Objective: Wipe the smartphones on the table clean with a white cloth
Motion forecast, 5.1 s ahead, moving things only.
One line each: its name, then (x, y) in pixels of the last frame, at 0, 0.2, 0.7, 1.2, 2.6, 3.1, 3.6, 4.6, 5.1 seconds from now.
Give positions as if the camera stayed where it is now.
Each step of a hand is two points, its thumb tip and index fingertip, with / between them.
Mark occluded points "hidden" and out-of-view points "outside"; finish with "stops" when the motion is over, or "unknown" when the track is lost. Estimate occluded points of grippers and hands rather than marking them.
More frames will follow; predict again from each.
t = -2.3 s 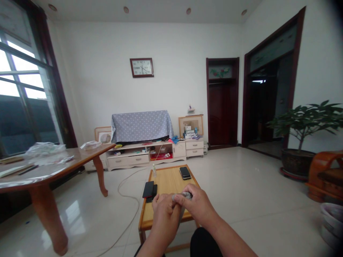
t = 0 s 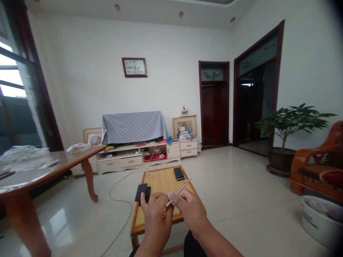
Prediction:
white and gold smartphone: (178, 192) (176, 195) (177, 196) (174, 192) (167, 193) (177, 197) (178, 198) (177, 202) (175, 203)
small white cloth: (171, 196) (179, 187) (181, 187) (184, 195) (180, 187) (185, 193) (185, 193) (186, 183) (189, 187)
left hand: (171, 203)/(174, 201) (170, 203)/(174, 200) (172, 204)/(175, 201) (172, 199)/(172, 197) (166, 199)/(167, 196) (171, 214)/(178, 201) (184, 212)/(167, 194) (179, 216)/(169, 199) (174, 219)/(165, 201)
right hand: (175, 192)/(179, 202) (178, 188)/(184, 199) (181, 187)/(186, 197) (180, 189)/(186, 198) (180, 185)/(185, 196) (182, 187)/(182, 193) (185, 187)/(182, 193) (185, 183)/(185, 183) (190, 177)/(190, 179)

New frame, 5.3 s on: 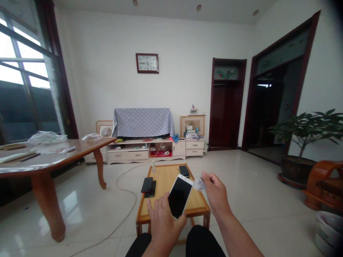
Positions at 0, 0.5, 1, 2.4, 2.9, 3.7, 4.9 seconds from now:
white and gold smartphone: (180, 196) (176, 200) (167, 198) (168, 199) (168, 202) (167, 199) (165, 196)
small white cloth: (199, 184) (180, 201) (163, 219) (169, 192) (169, 189) (165, 196) (167, 199)
left hand: (179, 211)/(170, 195) (180, 213)/(168, 197) (163, 216)/(158, 202) (169, 213)/(159, 199) (169, 214)/(160, 200) (167, 212)/(159, 199) (166, 210)/(155, 197)
right hand: (204, 175)/(202, 180) (178, 189)/(183, 193) (168, 215)/(162, 217) (172, 195)/(166, 189) (170, 189)/(165, 186) (170, 194)/(164, 191) (171, 196)/(166, 193)

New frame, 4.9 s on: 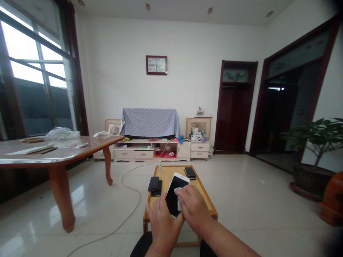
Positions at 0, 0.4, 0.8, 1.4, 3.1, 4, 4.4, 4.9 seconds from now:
white and gold smartphone: (176, 194) (176, 196) (177, 196) (178, 197) (166, 185) (168, 187) (171, 189) (174, 191)
small white cloth: (178, 196) (175, 196) (180, 189) (177, 194) (176, 196) (183, 170) (183, 171) (187, 180)
left hand: (177, 208)/(166, 194) (177, 210)/(169, 195) (178, 210)/(170, 195) (178, 208)/(173, 193) (171, 198)/(161, 186) (175, 199)/(163, 187) unknown
right hand: (183, 194)/(177, 191) (180, 191)/(175, 188) (182, 186)/(177, 182) (183, 186)/(178, 183) (178, 188)/(177, 185) (182, 174)/(182, 177) (184, 175)/(183, 178) (188, 177)/(187, 181)

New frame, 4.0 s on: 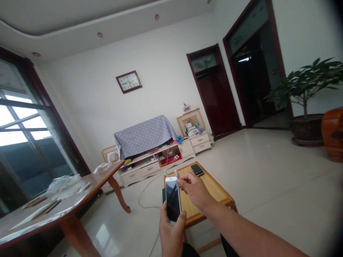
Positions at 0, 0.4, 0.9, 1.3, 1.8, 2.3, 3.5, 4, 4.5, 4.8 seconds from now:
white and gold smartphone: (173, 199) (176, 200) (179, 200) (183, 201) (188, 201) (188, 201) (185, 201) (186, 207) (187, 203) (188, 201)
small white cloth: (178, 179) (179, 179) (187, 186) (187, 182) (187, 184) (187, 184) (188, 186) (187, 193) stops
right hand: (177, 183)/(179, 186) (181, 183)/(182, 186) (186, 183)/(187, 186) (189, 180)/(188, 182) (189, 180)/(188, 183) (189, 179)/(189, 183) (187, 184)/(190, 188) (186, 187)/(191, 190) (187, 185)/(191, 189) (188, 184)/(192, 188)

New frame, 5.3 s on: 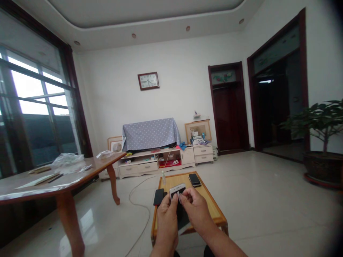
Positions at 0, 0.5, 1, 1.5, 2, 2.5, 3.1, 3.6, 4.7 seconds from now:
white and gold smartphone: (181, 207) (175, 207) (177, 213) (180, 214) (182, 216) (184, 203) (182, 200) (182, 202) (182, 206)
small white cloth: (181, 194) (173, 207) (174, 199) (177, 190) (179, 185) (185, 181) (182, 180) (180, 185) (182, 186)
left hand: (179, 196)/(179, 191) (169, 191)/(171, 192) (168, 194)/(172, 192) (167, 193)/(173, 191) (169, 195)/(175, 191) (169, 194)/(180, 192) (180, 202)/(184, 197) (179, 202)/(184, 202) (180, 205)/(184, 208)
right hand: (181, 194)/(183, 198) (176, 201)/(180, 191) (175, 198)/(177, 187) (177, 190)/(177, 189) (178, 185)/(179, 191) (185, 176)/(185, 180) (181, 179)/(189, 166) (179, 184)/(189, 166) (181, 184)/(192, 168)

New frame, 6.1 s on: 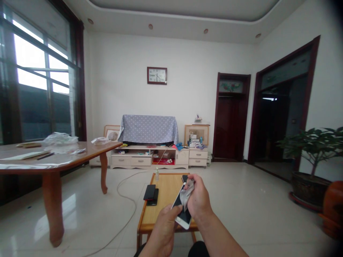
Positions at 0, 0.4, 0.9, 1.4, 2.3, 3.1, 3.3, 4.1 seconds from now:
white and gold smartphone: (183, 206) (176, 204) (174, 201) (174, 202) (177, 202) (179, 197) stops
small white cloth: (186, 193) (175, 199) (174, 202) (180, 192) (180, 192) (186, 183) (178, 195) (187, 184)
left hand: (183, 207)/(184, 209) (178, 203)/(180, 203) (173, 199)/(177, 201) (163, 194)/(173, 200) (178, 206)/(179, 213) (175, 209)/(179, 206) (175, 207)/(179, 203) (178, 204)/(180, 205)
right hand: (196, 175)/(191, 178) (182, 192)/(176, 189) (181, 201)/(178, 204) (182, 198)/(179, 197) (179, 193)/(178, 192) (186, 183)/(184, 184) (183, 188)/(181, 191) (187, 177)/(189, 180)

